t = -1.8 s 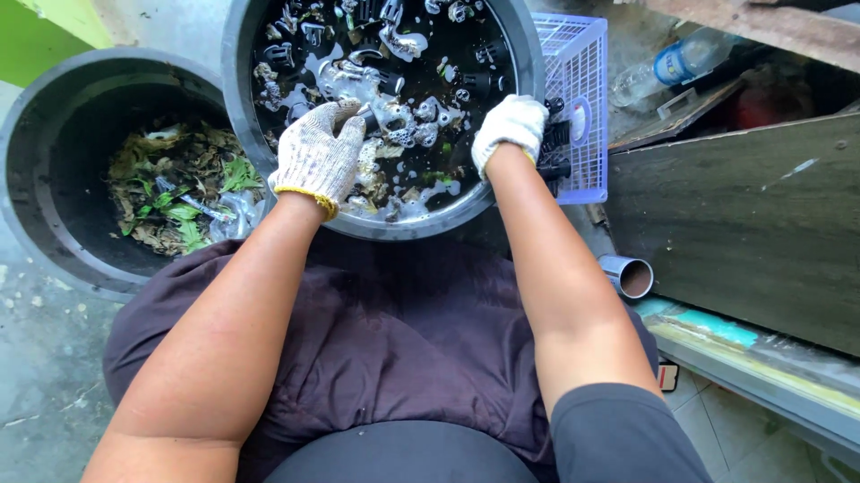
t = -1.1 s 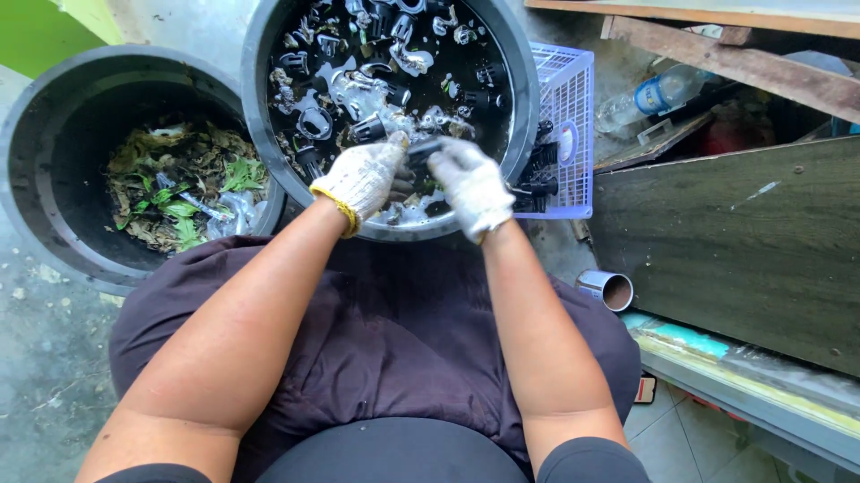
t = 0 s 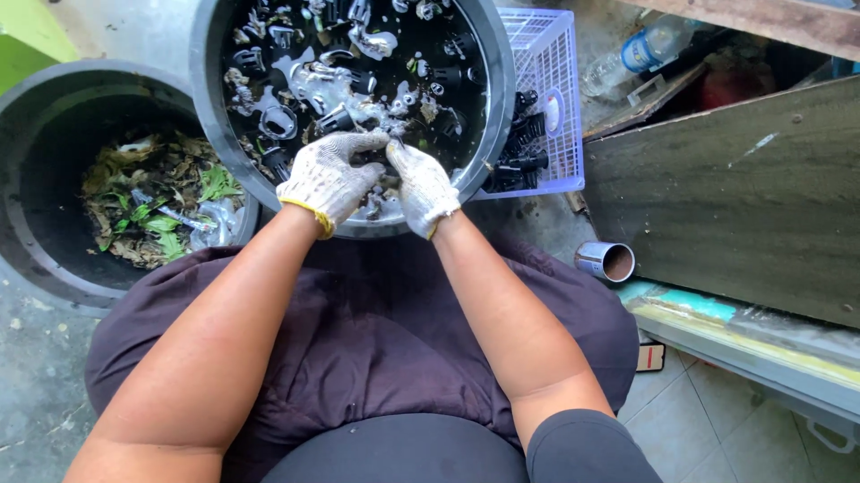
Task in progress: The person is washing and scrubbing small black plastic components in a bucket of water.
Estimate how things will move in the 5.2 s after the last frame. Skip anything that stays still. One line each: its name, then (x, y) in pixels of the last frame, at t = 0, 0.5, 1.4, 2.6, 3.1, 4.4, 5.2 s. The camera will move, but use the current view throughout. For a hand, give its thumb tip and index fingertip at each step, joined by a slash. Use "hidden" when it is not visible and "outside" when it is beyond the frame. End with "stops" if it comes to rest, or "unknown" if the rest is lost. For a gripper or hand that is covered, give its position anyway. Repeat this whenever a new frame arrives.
small black plastic net cup: (382, 161) (395, 157) (518, 112) (523, 129) stops
small black plastic net cup: hidden hidden hidden (418, 128) (388, 147) hidden (394, 158)
left hand: (387, 166)/(383, 139) (384, 145)/(397, 146) (338, 119)/(333, 106) (364, 137)/(355, 111) (386, 166)/(382, 136) (374, 171)/(375, 156) (338, 166)/(337, 146)
right hand: (393, 144)/(379, 139) (406, 130)/(384, 144) (514, 116)/(514, 133) (434, 134)/(447, 137) (396, 149)/(412, 140) (264, 117)/(263, 106) (120, 136)/(113, 137)

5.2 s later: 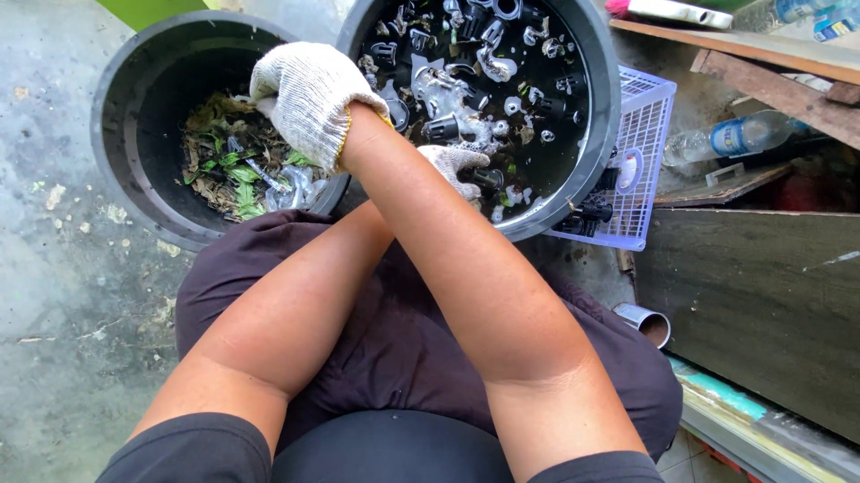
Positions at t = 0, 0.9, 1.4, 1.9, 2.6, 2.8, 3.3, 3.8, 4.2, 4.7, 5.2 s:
small black plastic net cup: (486, 177) (476, 155) (483, 191) (471, 167) (469, 170) (475, 174) (480, 161) (487, 178) (460, 160) (459, 156) (459, 165)
left hand: (433, 171)/(434, 152) (477, 177)/(477, 143) (472, 164)/(463, 121) (471, 172)/(468, 158) (481, 170)/(487, 154) (479, 163)/(487, 157) (495, 185)/(484, 141) (488, 163)/(493, 162) (459, 142)/(455, 142) (457, 134)/(447, 135) (467, 139)/(456, 141)
right hand: (266, 97)/(259, 96) (487, 152)/(500, 155) (489, 199)/(496, 200) (482, 165)/(482, 149) (484, 157)/(474, 142) (488, 157)/(478, 139) (496, 149)/(478, 148) (513, 152)/(483, 157) (475, 163)/(474, 150) (463, 177)/(470, 166) (456, 177)/(463, 171)

